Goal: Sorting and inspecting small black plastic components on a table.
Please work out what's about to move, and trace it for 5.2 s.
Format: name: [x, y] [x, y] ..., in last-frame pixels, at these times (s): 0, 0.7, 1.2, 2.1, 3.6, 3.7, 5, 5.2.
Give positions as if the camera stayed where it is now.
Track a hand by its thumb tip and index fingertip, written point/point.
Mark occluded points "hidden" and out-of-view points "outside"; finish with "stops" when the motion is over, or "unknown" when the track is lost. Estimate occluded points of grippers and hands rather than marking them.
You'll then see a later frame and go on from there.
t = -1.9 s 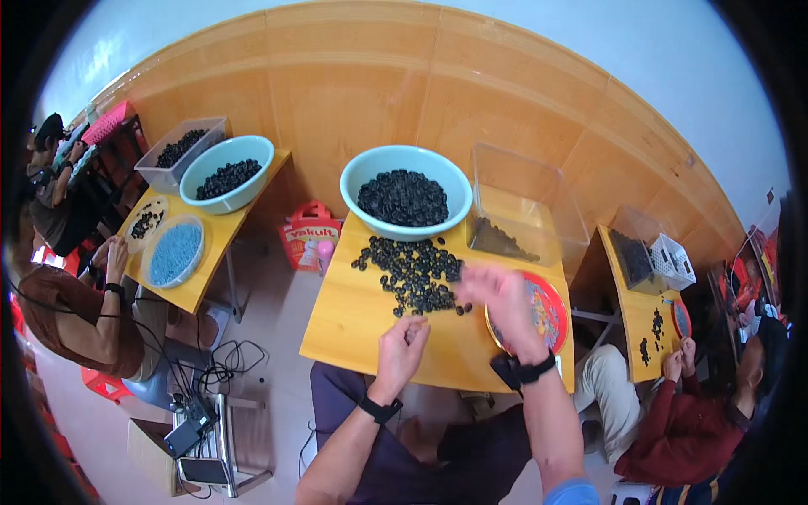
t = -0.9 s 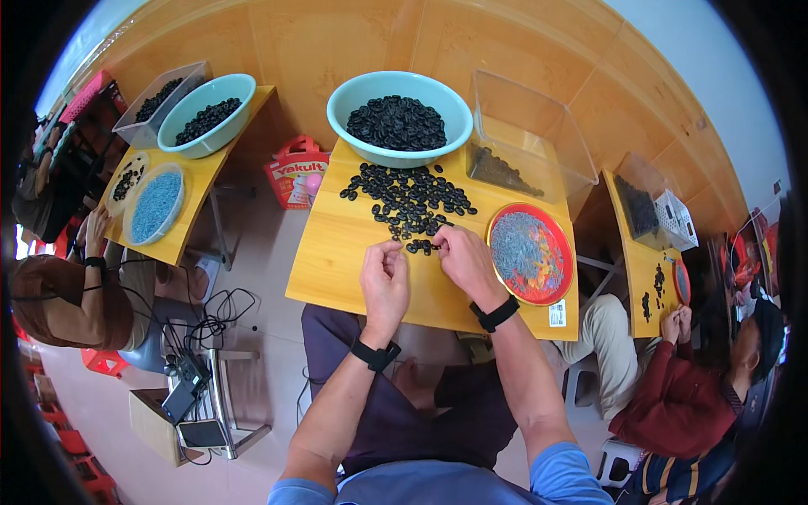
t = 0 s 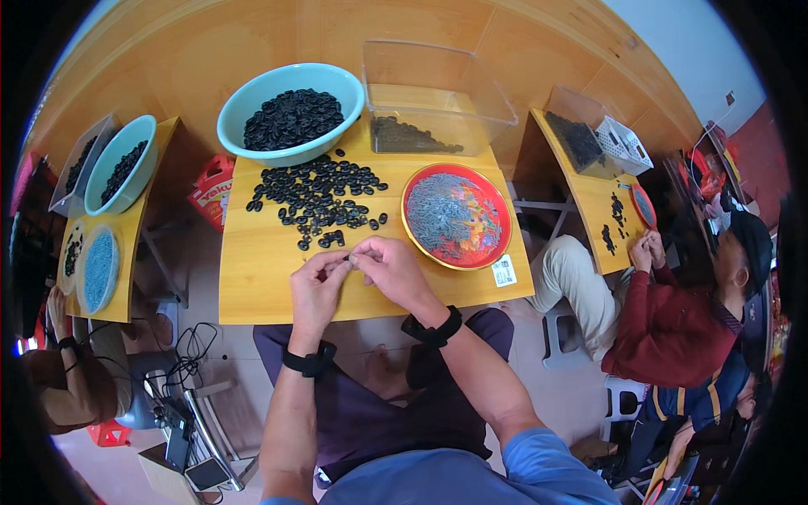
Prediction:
small black oval plastic piece: [374, 225] [374, 225] [374, 225] [374, 225] [374, 225] [374, 225] [371, 236] [372, 265]
right hand: [354, 257]/[353, 257] [498, 231]/[495, 225] [487, 230]/[486, 228] [465, 230]/[464, 230] [369, 267]/[367, 263] [368, 267]/[366, 263] [388, 273]/[381, 247] [391, 280]/[378, 259]

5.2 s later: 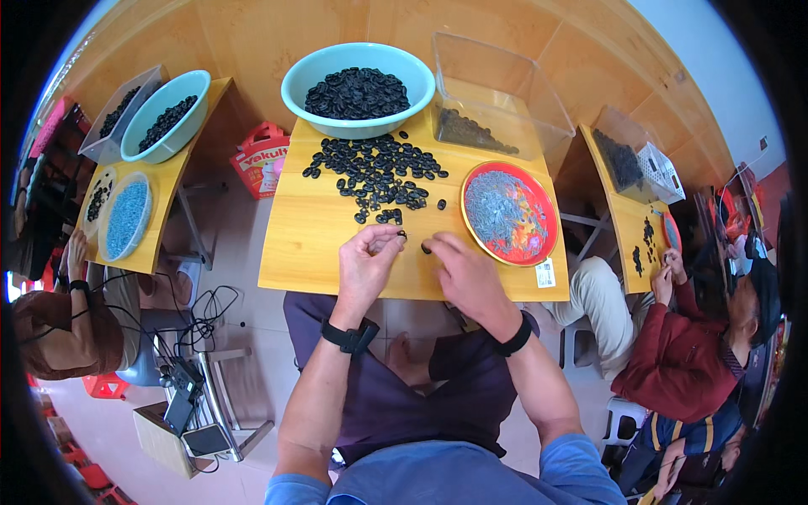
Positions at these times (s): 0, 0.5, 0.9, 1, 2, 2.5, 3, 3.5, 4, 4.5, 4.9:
small black oval plastic piece: [400, 232] [401, 236] [398, 234] [400, 235] [409, 244] [407, 241] [406, 241] [411, 252] [418, 260] stops
small black oval plastic piece: [427, 249] [411, 267] [409, 273] [409, 273] [418, 243] [414, 241] [412, 239] [415, 247] [418, 255] [417, 262] [419, 265]
left hand: [400, 238]/[398, 229] [400, 241]/[399, 232] [398, 240]/[397, 231] [399, 241]/[398, 231] [407, 248]/[406, 241] [404, 246]/[403, 238] [404, 244]/[399, 242] [413, 258]/[409, 241] [421, 269]/[417, 248] [421, 274]/[417, 257] [422, 276]/[417, 261]
right hand: [442, 265]/[432, 244] [439, 258]/[433, 253] [415, 277]/[413, 269] [413, 278]/[412, 271] [424, 246]/[421, 237] [421, 243]/[418, 236] [418, 241]/[415, 236] [425, 243]/[422, 238] [425, 252]/[425, 246] [424, 260]/[427, 249] [427, 263]/[428, 255]

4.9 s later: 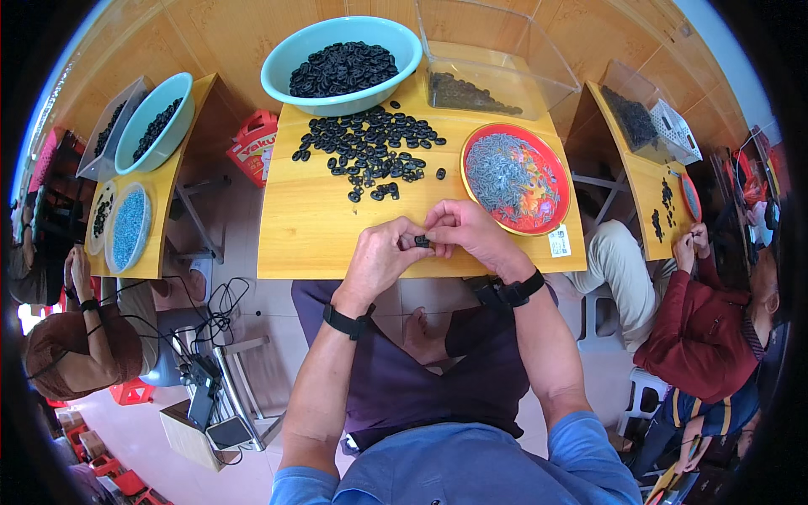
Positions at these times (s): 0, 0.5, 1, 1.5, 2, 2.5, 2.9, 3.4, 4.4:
small black oval plastic piece: hidden hidden hidden hidden hidden hidden [424, 203] [406, 216] [406, 219]
left hand: [426, 252]/[420, 236] [429, 255]/[420, 239] [429, 254]/[420, 242] [427, 249]/[419, 238] [402, 217]/[393, 204] [388, 207]/[386, 202] [392, 208]/[390, 204] [409, 225]/[404, 210] [404, 224]/[401, 215]
right hand: [429, 238]/[430, 229] [429, 239]/[433, 233] [428, 244]/[432, 239] [427, 238]/[431, 235] [439, 195]/[431, 190] [438, 189]/[428, 181] [431, 206]/[428, 197] [414, 216]/[416, 218] [536, 204]/[533, 203]

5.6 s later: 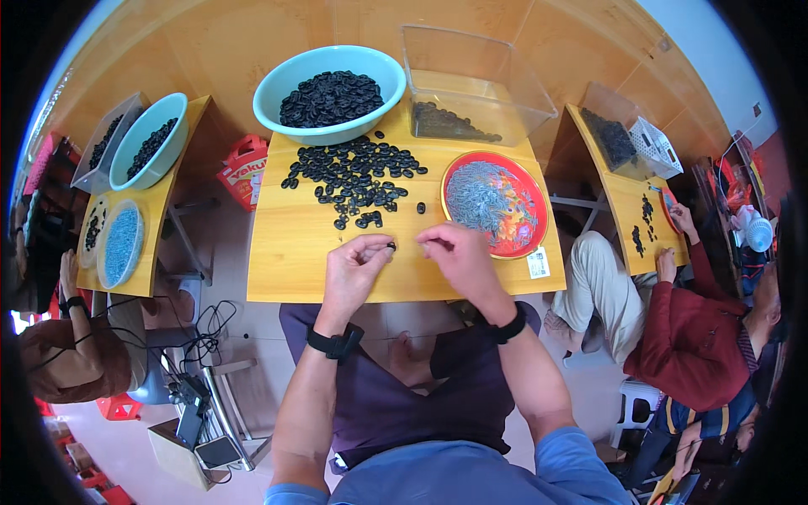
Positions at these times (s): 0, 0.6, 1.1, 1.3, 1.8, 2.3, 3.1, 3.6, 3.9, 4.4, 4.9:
small black oval plastic piece: [420, 207] [420, 207] [420, 207] [420, 207] [416, 218] [413, 235] [410, 239] [406, 239] stops
right hand: [429, 242]/[427, 239] [404, 247]/[407, 239] [403, 245]/[406, 239] [403, 244]/[405, 237] [430, 246]/[422, 224] [430, 237]/[426, 228] [413, 246]/[412, 235] [409, 243]/[406, 233] stops

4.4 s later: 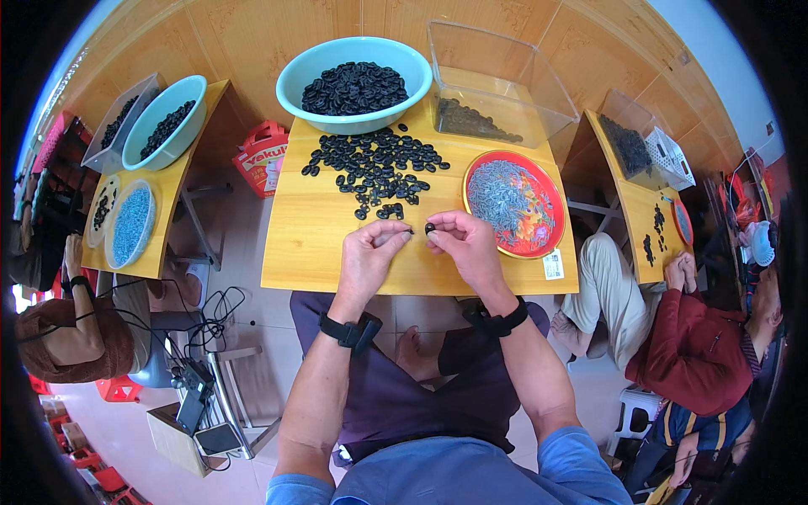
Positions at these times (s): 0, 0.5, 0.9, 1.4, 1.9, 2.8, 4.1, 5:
small black oval plastic piece: [409, 231] [412, 232] [412, 233] [413, 233] [413, 235] [423, 249] [417, 254] hidden
small black oval plastic piece: [429, 227] [426, 229] [422, 230] [419, 231] [418, 231] [424, 246] [419, 254] hidden
left hand: [407, 235]/[406, 228] [409, 236]/[408, 230] [408, 237]/[407, 231] [407, 236]/[407, 231] [407, 235]/[407, 232] [426, 260]/[422, 235] [425, 260]/[417, 252] [414, 239]/[410, 234]
right hand: [434, 234]/[430, 222] [431, 234]/[427, 223] [429, 236]/[422, 225] [426, 236]/[421, 226] [425, 234]/[419, 227] [429, 239]/[427, 227] [422, 250]/[427, 239] [438, 211]/[415, 186]

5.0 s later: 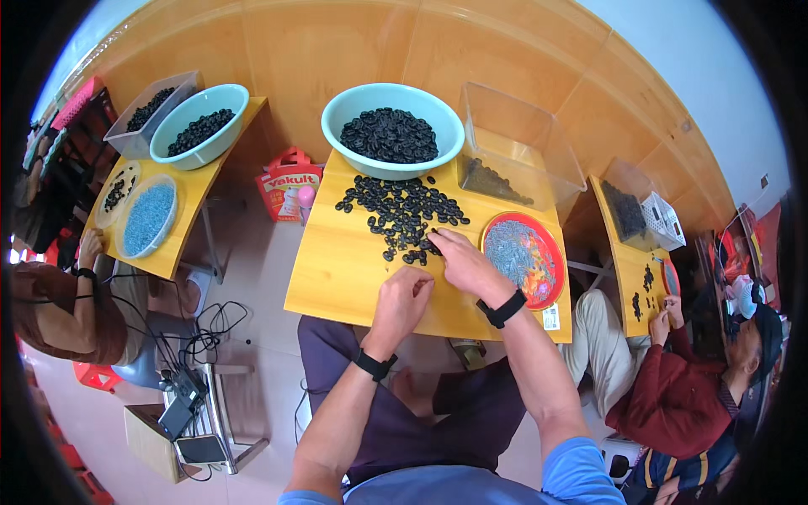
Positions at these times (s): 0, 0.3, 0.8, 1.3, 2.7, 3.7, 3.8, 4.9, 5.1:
small black oval plastic piece: hidden [447, 259] [447, 273] [435, 281] [424, 283] [428, 285] stops
right hand: [453, 259]/[435, 234] [463, 269]/[444, 253] [454, 274]/[453, 267] [440, 283]/[438, 282] [544, 287]/[543, 286] [539, 286]/[536, 286] [538, 288]/[534, 287] [451, 291]/[451, 287] [447, 291]/[447, 286]

